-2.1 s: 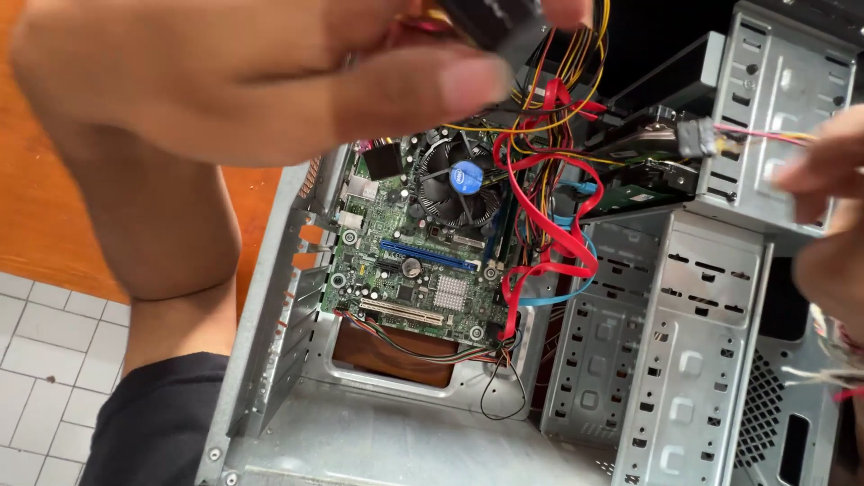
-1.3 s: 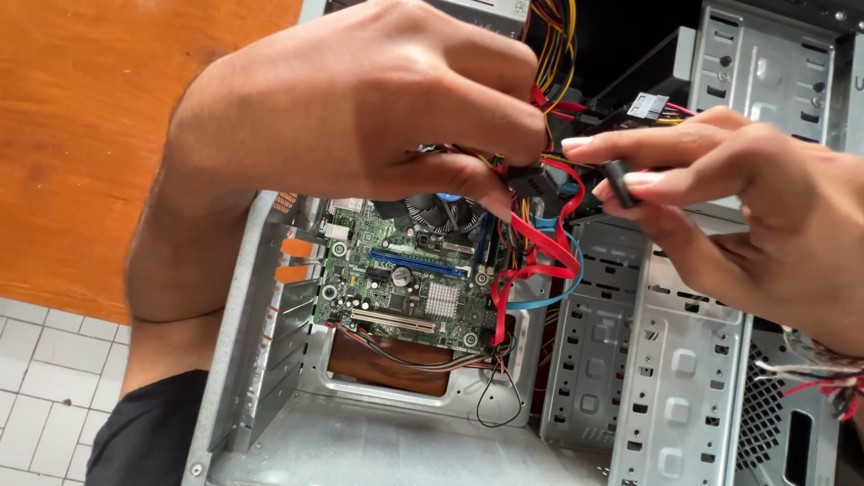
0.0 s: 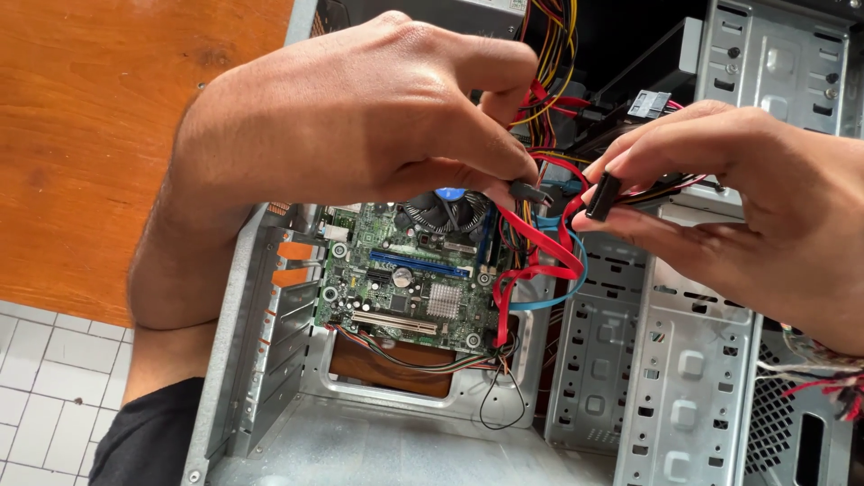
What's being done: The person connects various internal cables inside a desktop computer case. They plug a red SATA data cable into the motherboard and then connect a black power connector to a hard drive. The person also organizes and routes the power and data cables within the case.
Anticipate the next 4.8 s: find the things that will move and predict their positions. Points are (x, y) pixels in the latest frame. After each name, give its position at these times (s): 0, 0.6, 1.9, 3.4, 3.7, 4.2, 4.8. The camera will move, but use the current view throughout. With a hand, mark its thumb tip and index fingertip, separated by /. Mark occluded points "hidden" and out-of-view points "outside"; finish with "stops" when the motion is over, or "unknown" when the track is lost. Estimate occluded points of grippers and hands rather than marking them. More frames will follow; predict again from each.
power cable with black SATA connector: (605, 196) (601, 205) (558, 225) (523, 219) (523, 204) (519, 191) (494, 134)
yellow and black power lead with small plug: (529, 193) (523, 185) (403, 276) stops
red SATA data cable: (547, 246) (548, 249) (564, 259) (555, 260) (555, 256) (554, 257) (539, 248)
left hand: (515, 192)/(508, 190) (509, 192)/(535, 185) (530, 245)/(547, 207) (518, 236)/(511, 211) (519, 205)/(540, 204) (511, 195)/(517, 186) (488, 151)/(496, 130)
right hand: (599, 234)/(628, 168) (564, 231)/(600, 192) (599, 219)/(577, 224) (543, 240)/(555, 207) (569, 225)/(560, 201) (548, 217)/(568, 210) (673, 144)/(681, 103)

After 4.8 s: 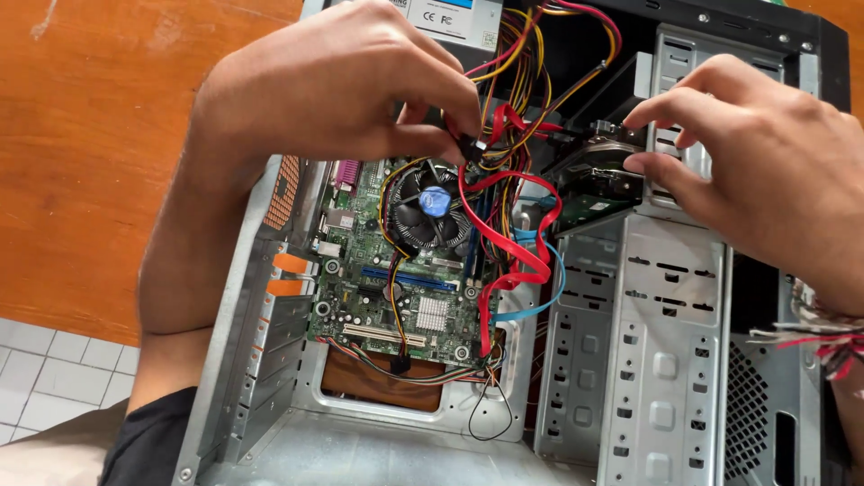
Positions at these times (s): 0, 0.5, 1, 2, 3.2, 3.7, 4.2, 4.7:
power cable with black SATA connector: (471, 147) (474, 144) (478, 145) (483, 141) (479, 129) (475, 131) (471, 138) (469, 138)
red SATA data cable: (516, 248) (516, 249) (519, 250) (517, 240) (506, 224) (517, 239) stops
left hand: (467, 162)/(473, 144) (471, 162)/(454, 144) (471, 165)/(471, 145) (473, 165)/(478, 145) (476, 151)/(488, 141) (464, 157)/(478, 139) (456, 156)/(472, 139) (460, 156)/(462, 140)
right hand: (636, 158)/(641, 122) (637, 160)/(637, 125) (635, 161)/(640, 123) (629, 163)/(641, 128) (608, 154)/(614, 126) (607, 147)/(623, 115) stops

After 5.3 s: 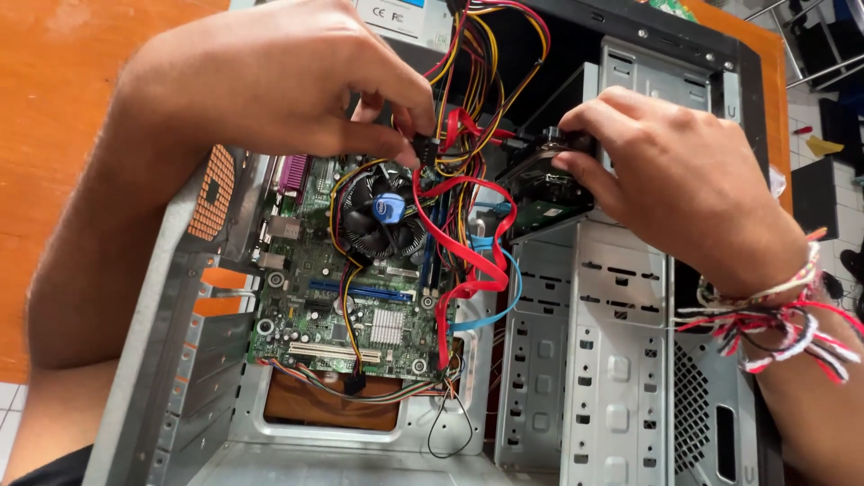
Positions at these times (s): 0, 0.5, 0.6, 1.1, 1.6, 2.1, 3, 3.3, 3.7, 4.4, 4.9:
red SATA data cable: (471, 257) (449, 186) (449, 185) (447, 236) (446, 230) (467, 255) (474, 251) stops
left hand: (411, 163)/(422, 151) (416, 165)/(419, 156) (417, 165)/(420, 158) (427, 162)/(438, 157) (430, 160)/(424, 156) (416, 159)/(410, 153) stops

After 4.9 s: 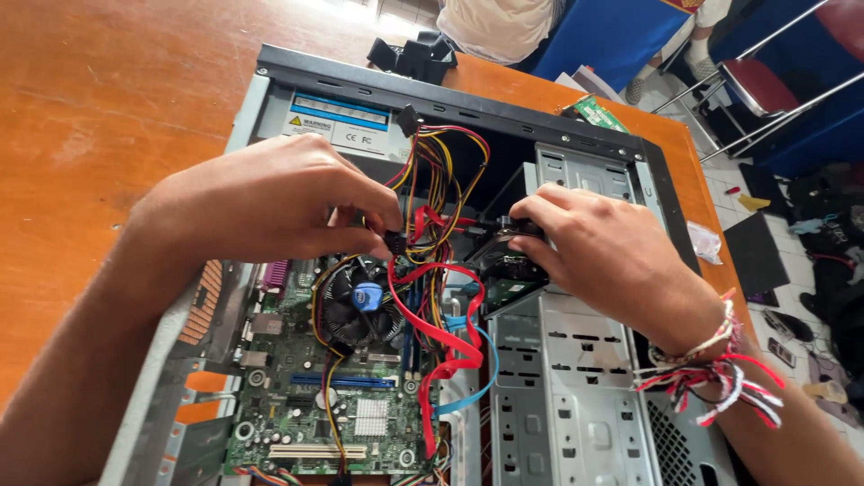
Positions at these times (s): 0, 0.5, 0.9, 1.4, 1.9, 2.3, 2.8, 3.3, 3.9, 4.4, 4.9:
power cable with black SATA connector: (396, 243) (400, 243) (407, 245) (415, 243) (403, 250) (397, 248) (398, 258) (389, 255) (385, 250) (382, 251) (389, 250)
left hand: (390, 258)/(381, 248) (388, 246)/(416, 241) (389, 259)/(415, 238) (393, 255)/(421, 231) (382, 279)/(449, 240) (392, 251)/(359, 276) (384, 286)/(403, 266) (373, 295)/(398, 260) (372, 286)/(392, 247) (374, 286)/(378, 248) (380, 285)/(358, 257)

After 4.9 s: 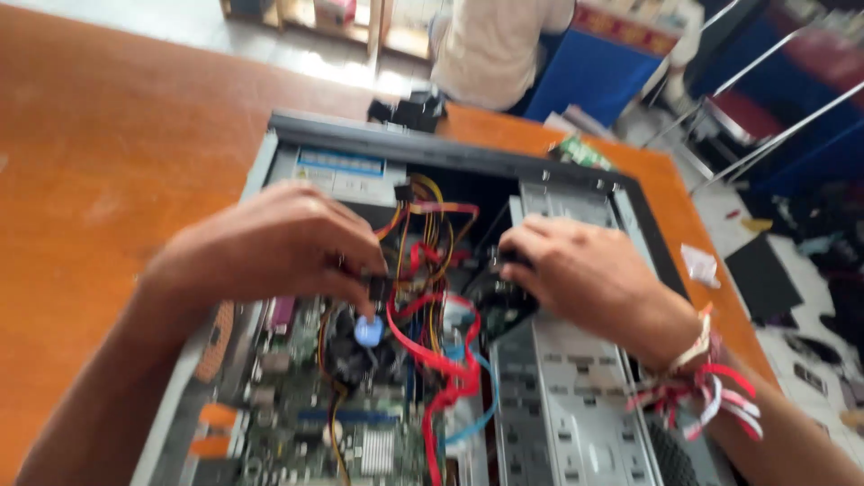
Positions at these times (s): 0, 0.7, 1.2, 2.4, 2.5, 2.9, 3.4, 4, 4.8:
power cable with black SATA connector: (379, 288) (374, 285) (376, 285) (381, 290) (375, 293) (377, 287) (369, 285) (368, 286) (391, 273)
left hand: (372, 320)/(351, 295) (369, 319)/(367, 291) (371, 321)/(357, 290) (375, 321)/(365, 286) (370, 322)/(373, 293) (368, 319)/(370, 290) (365, 316)/(331, 279) (367, 315)/(347, 283) (387, 309)/(394, 265)

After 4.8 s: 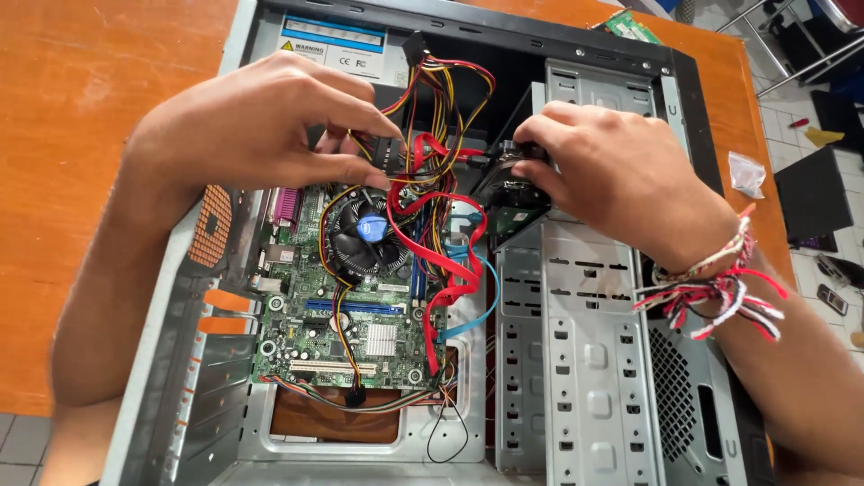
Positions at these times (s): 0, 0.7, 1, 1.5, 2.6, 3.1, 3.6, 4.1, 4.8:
power cable with black SATA connector: (389, 154) (436, 176) (445, 175) (461, 163) (480, 152) stops
left hand: (383, 194)/(393, 146) (429, 196)/(417, 179) (440, 187)/(436, 188) (442, 174)/(445, 160) (465, 166)/(470, 150) (468, 164)/(469, 145) (465, 167)/(466, 147) (465, 166)/(466, 148) (463, 186)/(480, 132)

